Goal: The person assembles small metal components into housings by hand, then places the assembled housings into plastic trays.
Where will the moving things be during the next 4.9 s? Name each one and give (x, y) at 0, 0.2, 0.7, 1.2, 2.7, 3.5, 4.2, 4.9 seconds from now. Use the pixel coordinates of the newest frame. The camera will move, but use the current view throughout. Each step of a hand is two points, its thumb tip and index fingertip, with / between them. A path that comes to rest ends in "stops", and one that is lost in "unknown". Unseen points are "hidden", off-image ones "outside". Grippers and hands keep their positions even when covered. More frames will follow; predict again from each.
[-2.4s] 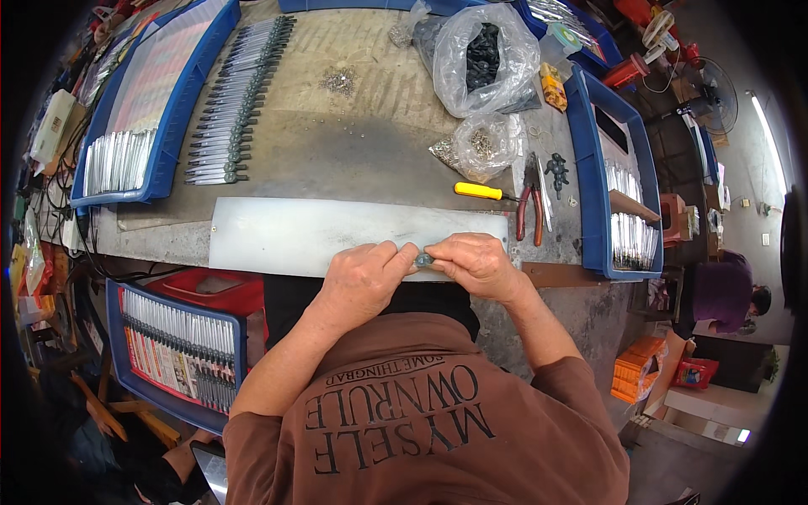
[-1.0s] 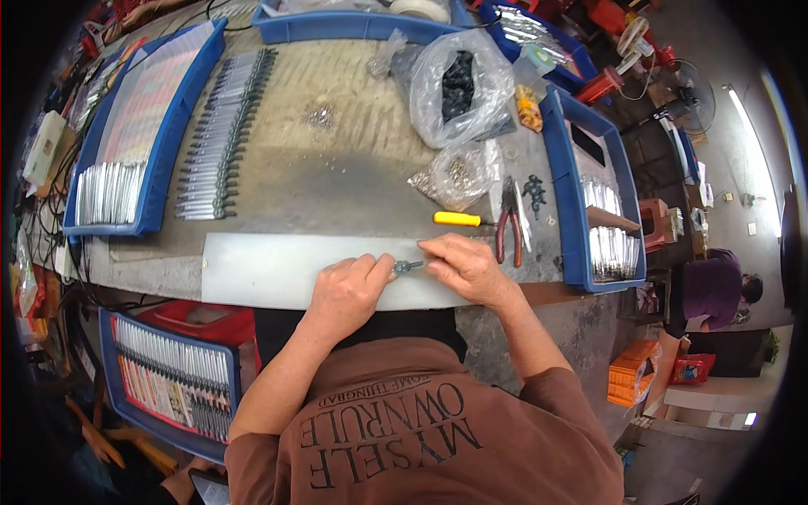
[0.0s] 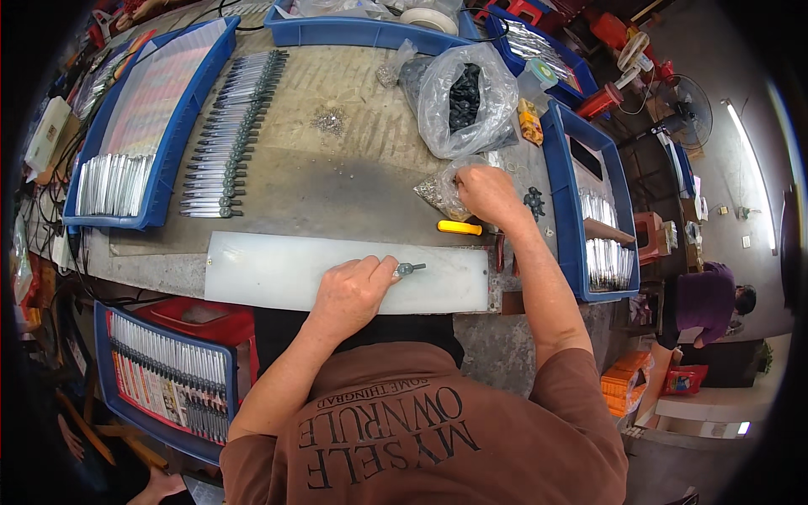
right hand: (467, 186)/(469, 186) (468, 181)/(470, 183) (468, 181)/(469, 181) (470, 181)/(470, 181) (423, 267)/(422, 264) (417, 268)/(423, 264) (466, 185)/(467, 182) (468, 181)/(469, 182)

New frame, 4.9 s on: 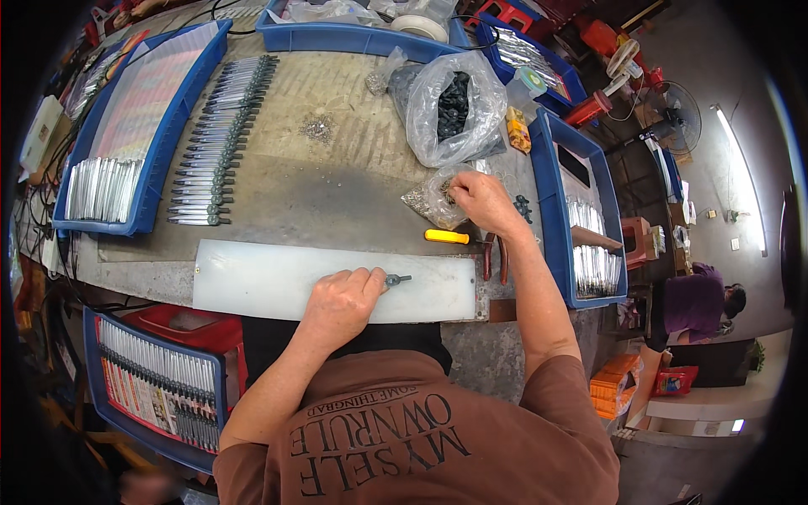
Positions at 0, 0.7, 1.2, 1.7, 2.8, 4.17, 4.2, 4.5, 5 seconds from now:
right hand: (456, 189)/(457, 190) (459, 191)/(459, 189) (459, 190)/(459, 189) (450, 221)/(450, 222) (405, 279)/(412, 276) (398, 280)/(402, 281) (399, 280)/(403, 280) (401, 272)/(405, 278) (401, 270)/(409, 276)

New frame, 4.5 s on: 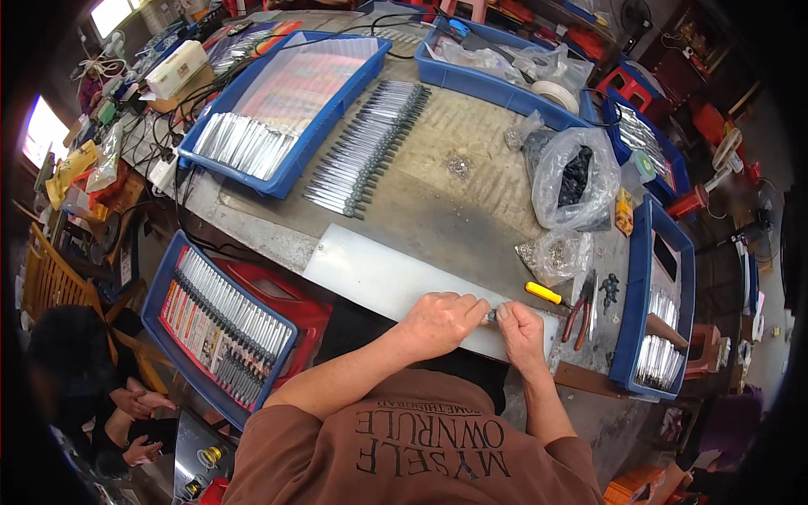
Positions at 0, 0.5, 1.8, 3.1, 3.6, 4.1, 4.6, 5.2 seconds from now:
metal drawing compass with dark cap: (491, 316) (492, 317) (394, 169) hidden hidden hidden hidden hidden
left hand: (475, 319)/(473, 314) (479, 320)/(477, 314) (389, 177)/(390, 165) (389, 135)/(393, 122) (321, 147)/(321, 131) (284, 157)/(275, 150) (277, 145)/(271, 147) (372, 203)/(372, 203)
right hand: (496, 310)/(497, 317) (497, 308)/(501, 316) (489, 309)/(491, 301) stops

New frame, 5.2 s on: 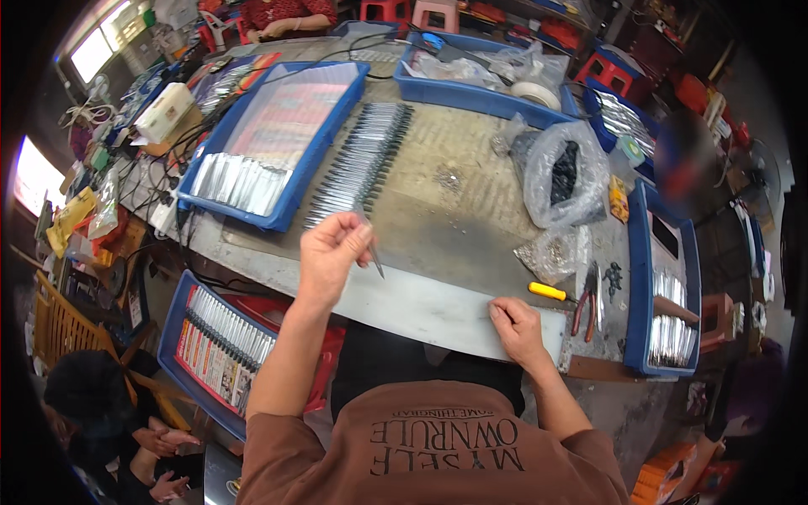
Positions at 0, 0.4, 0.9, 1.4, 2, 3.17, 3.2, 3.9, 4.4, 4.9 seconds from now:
pointed silver compass leg: (371, 246) (461, 305) (447, 299) (444, 300) (441, 303) (485, 326) (485, 326) (484, 327) (483, 330) (487, 346)
silver compass leg: hidden hidden hidden hidden (659, 309) (491, 327) (491, 327) (490, 328) (487, 331) (489, 348)
left hand: (368, 227)/(368, 227) (463, 298)/(462, 294) (450, 295)/(449, 289) (446, 290)/(446, 286) (444, 295)/(443, 291) (488, 320)/(492, 319) (488, 321)/(492, 319) (489, 320)/(491, 322) (487, 323)/(488, 325) (487, 351)/(480, 349)
right hand: (494, 309)/(494, 305) (465, 334)/(466, 331) (586, 313)/(589, 306) (640, 336)/(643, 334) (654, 326)/(656, 328) (492, 336)/(492, 333) (493, 335)/(491, 333) (489, 332)/(487, 335) (488, 337)/(489, 336) (494, 343)/(500, 342)

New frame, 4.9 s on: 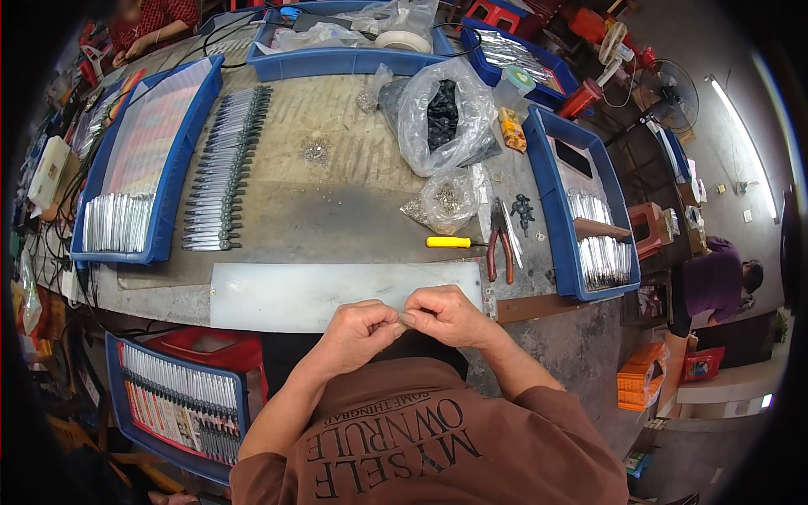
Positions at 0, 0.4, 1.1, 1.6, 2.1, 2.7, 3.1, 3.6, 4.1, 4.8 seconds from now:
pointed silver compass leg: (399, 321) (390, 300) (376, 277) (379, 282) (380, 279) (373, 276) (373, 284) (375, 288) (383, 296) (384, 301)
silver compass leg: (403, 322) (394, 304) (378, 281) (382, 285) (383, 282) (376, 279) (376, 287) (379, 293) (385, 299) (386, 306)
dark plastic compass cap housing: hidden hidden hidden hidden (444, 117) (411, 223) (399, 260) (400, 275) (403, 289) (394, 299)
left hand: (401, 326)/(394, 325) (402, 306)/(396, 296) (375, 285)/(367, 277) (378, 289)/(369, 281) (378, 288)/(371, 279) (372, 287)/(364, 277) (372, 294)/(363, 285) (374, 298)/(364, 292) (380, 307)/(372, 297) (382, 311)/(375, 299)
right hand: (405, 315)/(412, 312) (403, 290)/(408, 297) (445, 129)/(446, 128) (443, 133)/(437, 132) (441, 119)/(442, 117) (419, 213)/(415, 207) (409, 251)/(405, 244) (411, 267)/(408, 261) (411, 274)/(412, 279) (402, 287)/(402, 293)

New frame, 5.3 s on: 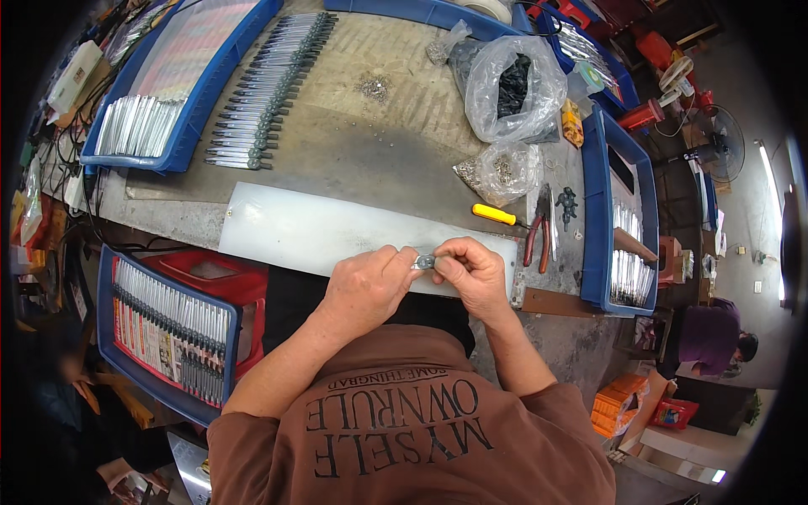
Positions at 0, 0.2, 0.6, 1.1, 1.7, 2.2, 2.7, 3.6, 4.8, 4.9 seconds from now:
dark plastic compass cap housing: (425, 261) (428, 265) (430, 268) (429, 260) (430, 264) (429, 261) (423, 244) stops
left hand: (413, 271)/(410, 259) (414, 273)/(412, 260) (416, 276)/(415, 259) (414, 270)/(414, 254) (416, 275)/(416, 255) (414, 270)/(416, 253) (411, 254)/(406, 243) stops
right hand: (440, 258)/(439, 255) (436, 268)/(436, 252) (435, 271)/(433, 257) (436, 267)/(435, 247) (440, 265)/(435, 251) (440, 264)/(436, 249) (484, 222)/(483, 206) (507, 174)/(506, 173) (439, 240)/(442, 237) (439, 240)/(442, 238)

